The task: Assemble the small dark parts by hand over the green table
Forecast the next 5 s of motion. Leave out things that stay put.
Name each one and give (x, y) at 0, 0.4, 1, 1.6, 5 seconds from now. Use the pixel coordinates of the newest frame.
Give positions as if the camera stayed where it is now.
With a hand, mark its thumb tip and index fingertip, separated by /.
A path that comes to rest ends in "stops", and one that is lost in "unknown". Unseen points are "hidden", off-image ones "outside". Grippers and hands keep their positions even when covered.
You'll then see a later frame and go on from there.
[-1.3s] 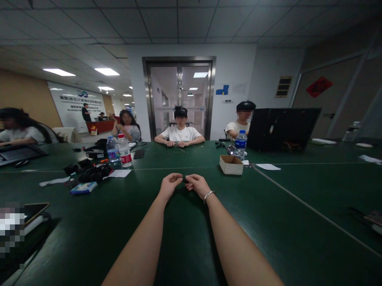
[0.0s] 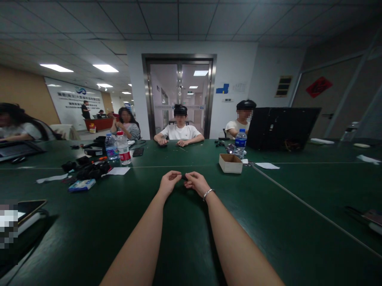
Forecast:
left hand: (182, 176)/(180, 174) (181, 175)/(179, 174) (179, 172)/(179, 177) (179, 172)/(176, 178) (176, 212)/(183, 198)
right hand: (184, 175)/(187, 177) (185, 173)/(187, 177) (184, 175)/(186, 177) (178, 184)/(180, 179) (185, 185)/(188, 182)

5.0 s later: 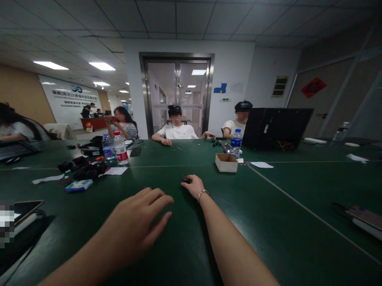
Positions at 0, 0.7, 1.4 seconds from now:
left hand: (171, 210)/(178, 197) (177, 178)/(180, 177) (177, 177)/(177, 176)

